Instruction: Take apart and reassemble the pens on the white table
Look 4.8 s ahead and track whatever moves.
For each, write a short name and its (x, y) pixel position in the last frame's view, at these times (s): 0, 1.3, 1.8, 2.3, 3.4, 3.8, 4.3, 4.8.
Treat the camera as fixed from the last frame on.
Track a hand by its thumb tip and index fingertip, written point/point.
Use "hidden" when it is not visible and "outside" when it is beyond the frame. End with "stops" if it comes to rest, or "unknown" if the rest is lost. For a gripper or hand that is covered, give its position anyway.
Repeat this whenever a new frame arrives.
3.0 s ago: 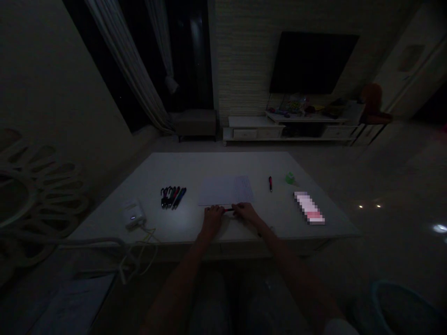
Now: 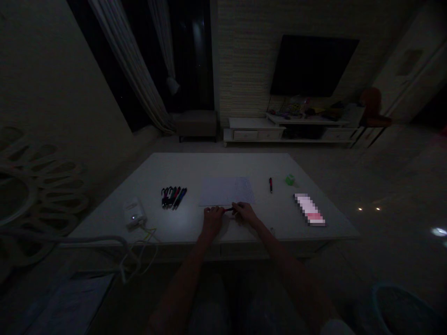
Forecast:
black pen grip section: (232, 209) (231, 209) (231, 209) (232, 209) (238, 207) stops
right hand: (232, 206)/(233, 210) (231, 209)/(233, 210) (231, 205)/(231, 211) (230, 210)/(232, 210) (241, 208)/(241, 206) (237, 213)/(237, 213) (239, 210)/(239, 209) (237, 214)/(236, 213)

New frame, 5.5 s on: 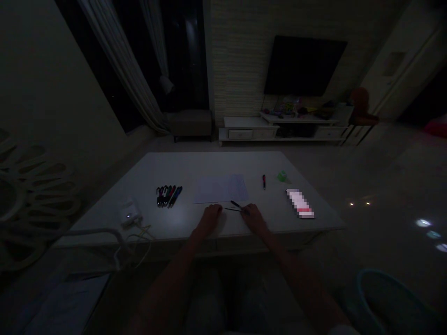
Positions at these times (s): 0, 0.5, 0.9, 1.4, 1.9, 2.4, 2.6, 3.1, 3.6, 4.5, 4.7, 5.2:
red pen barrel: (221, 209) (216, 210) (216, 210) (219, 211) (217, 205) (218, 206) (218, 205) (223, 210) (212, 202) (221, 207) stops
thin pen refill: (233, 209) (233, 209) (233, 209) (231, 210) (227, 207) (228, 208) (228, 208) (227, 211) (214, 198) (226, 205) stops
left hand: (220, 211)/(223, 209) (209, 248)/(212, 240) (219, 296)/(226, 285) (220, 210)/(218, 209) (215, 209)/(219, 206) (215, 210)/(220, 206) (215, 209)/(220, 206) (222, 215)/(226, 212) (211, 206)/(215, 204) (220, 212)/(223, 211) stops
right hand: (243, 212)/(241, 210) (264, 256)/(265, 246) unknown

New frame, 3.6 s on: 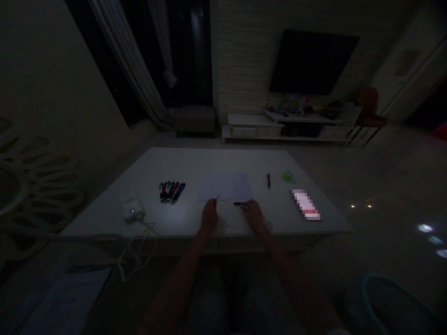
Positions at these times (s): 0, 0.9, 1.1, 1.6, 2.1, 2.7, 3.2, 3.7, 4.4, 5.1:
red pen barrel: (215, 200) (224, 206) (225, 205) (225, 206) (226, 206) (226, 206) (225, 206) (225, 206) (225, 208) (228, 210)
thin pen refill: (218, 196) (230, 203) (230, 204) (231, 204) (231, 205) (229, 205) (231, 203) (231, 204) hidden hidden
left hand: (215, 204)/(218, 202) (223, 211)/(226, 209) (223, 211)/(227, 209) (224, 211)/(227, 210) (224, 211)/(227, 210) (224, 212)/(227, 210) (223, 210)/(226, 210) (223, 211)/(226, 210) (227, 211)/(228, 205) (227, 211)/(227, 211)
right hand: (242, 206)/(240, 203) (241, 205)/(237, 204) (241, 204)/(238, 203) (240, 204)/(237, 203) (239, 204)/(236, 204) (232, 206)/(229, 200) (243, 202)/(243, 202) (244, 204)/(242, 203) (234, 208)/(232, 206) (233, 203)/(235, 210)

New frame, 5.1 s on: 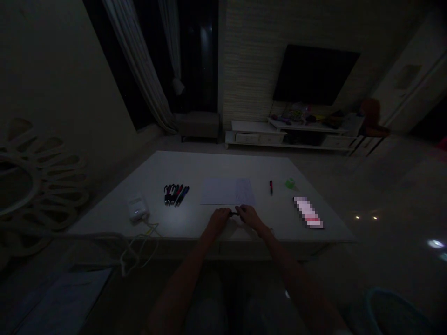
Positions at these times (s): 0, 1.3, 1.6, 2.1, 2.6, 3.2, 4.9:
red pen barrel: (230, 214) (230, 212) (231, 212) (232, 212) (232, 213) (234, 204) (249, 172)
black pen grip section: (236, 214) (235, 211) (235, 212) (236, 212) (236, 212) (242, 211) (240, 175)
left hand: (230, 216)/(230, 215) (230, 216)/(231, 214) (230, 217)/(231, 214) (231, 217)/(232, 214) (231, 217)/(232, 215) (231, 214)/(231, 202) (231, 213)/(231, 204)
right hand: (236, 208)/(238, 215) (238, 206)/(241, 218) (238, 206)/(240, 218) (237, 208)/(241, 219) (236, 210)/(238, 219) (241, 213)/(241, 215) (240, 172)/(239, 175)

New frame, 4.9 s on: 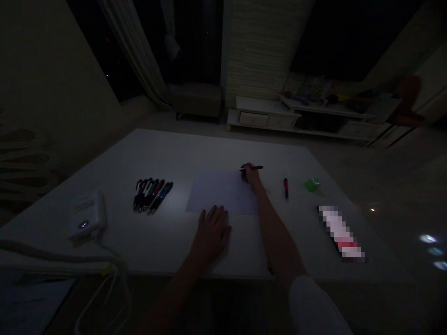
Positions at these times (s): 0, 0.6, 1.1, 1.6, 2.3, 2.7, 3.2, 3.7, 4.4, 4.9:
red pen barrel: (256, 167) (255, 168) (261, 162) (299, 179) (276, 185) stops
black pen grip section: (244, 169) (244, 173) (249, 174) (262, 182) (280, 193) (281, 198) stops
red pen barrel: (160, 186) (160, 186) (160, 186) (160, 186) (160, 186) (160, 186) (159, 187) (189, 180) (225, 219) (225, 218)
black pen grip section: hidden hidden hidden hidden hidden hidden hidden (199, 199) (233, 220) (232, 218)
left hand: (229, 229)/(229, 213) (229, 228)/(229, 213) (228, 228)/(229, 213) (227, 226)/(227, 212) (226, 227)/(227, 213) (200, 207)/(202, 201) (153, 199)/(151, 203) (195, 195)/(199, 199) (225, 224)/(226, 223) (222, 223)/(225, 223)
right hand: (244, 166)/(242, 169) (245, 172)/(244, 175) (249, 168)/(251, 163) (290, 184)/(295, 172) (274, 190)/(274, 186) (280, 197)/(284, 192) (290, 208)/(288, 205) (244, 212)/(236, 221) (237, 211)/(232, 229) (235, 214)/(231, 225)

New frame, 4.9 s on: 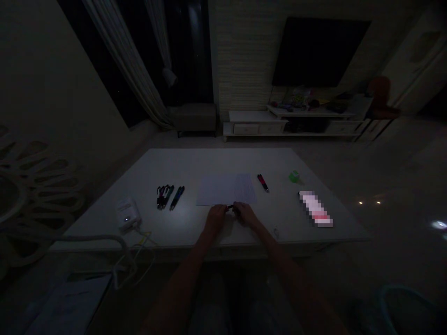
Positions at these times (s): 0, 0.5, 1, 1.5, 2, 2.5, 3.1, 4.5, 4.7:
black pen grip section: (232, 207) (232, 205) (232, 207) (232, 206) (233, 206) (238, 206) (241, 206) stops
thin pen refill: hidden hidden hidden hidden hidden (231, 208) (232, 207) (242, 214) (240, 212)
right hand: (234, 202)/(232, 212) (232, 204)/(234, 208) (233, 205)/(233, 208) (233, 206)/(234, 206) (233, 203)/(233, 209) (241, 207)/(241, 206) (244, 204)/(243, 203) (253, 215)/(252, 215) (249, 214)/(248, 213)

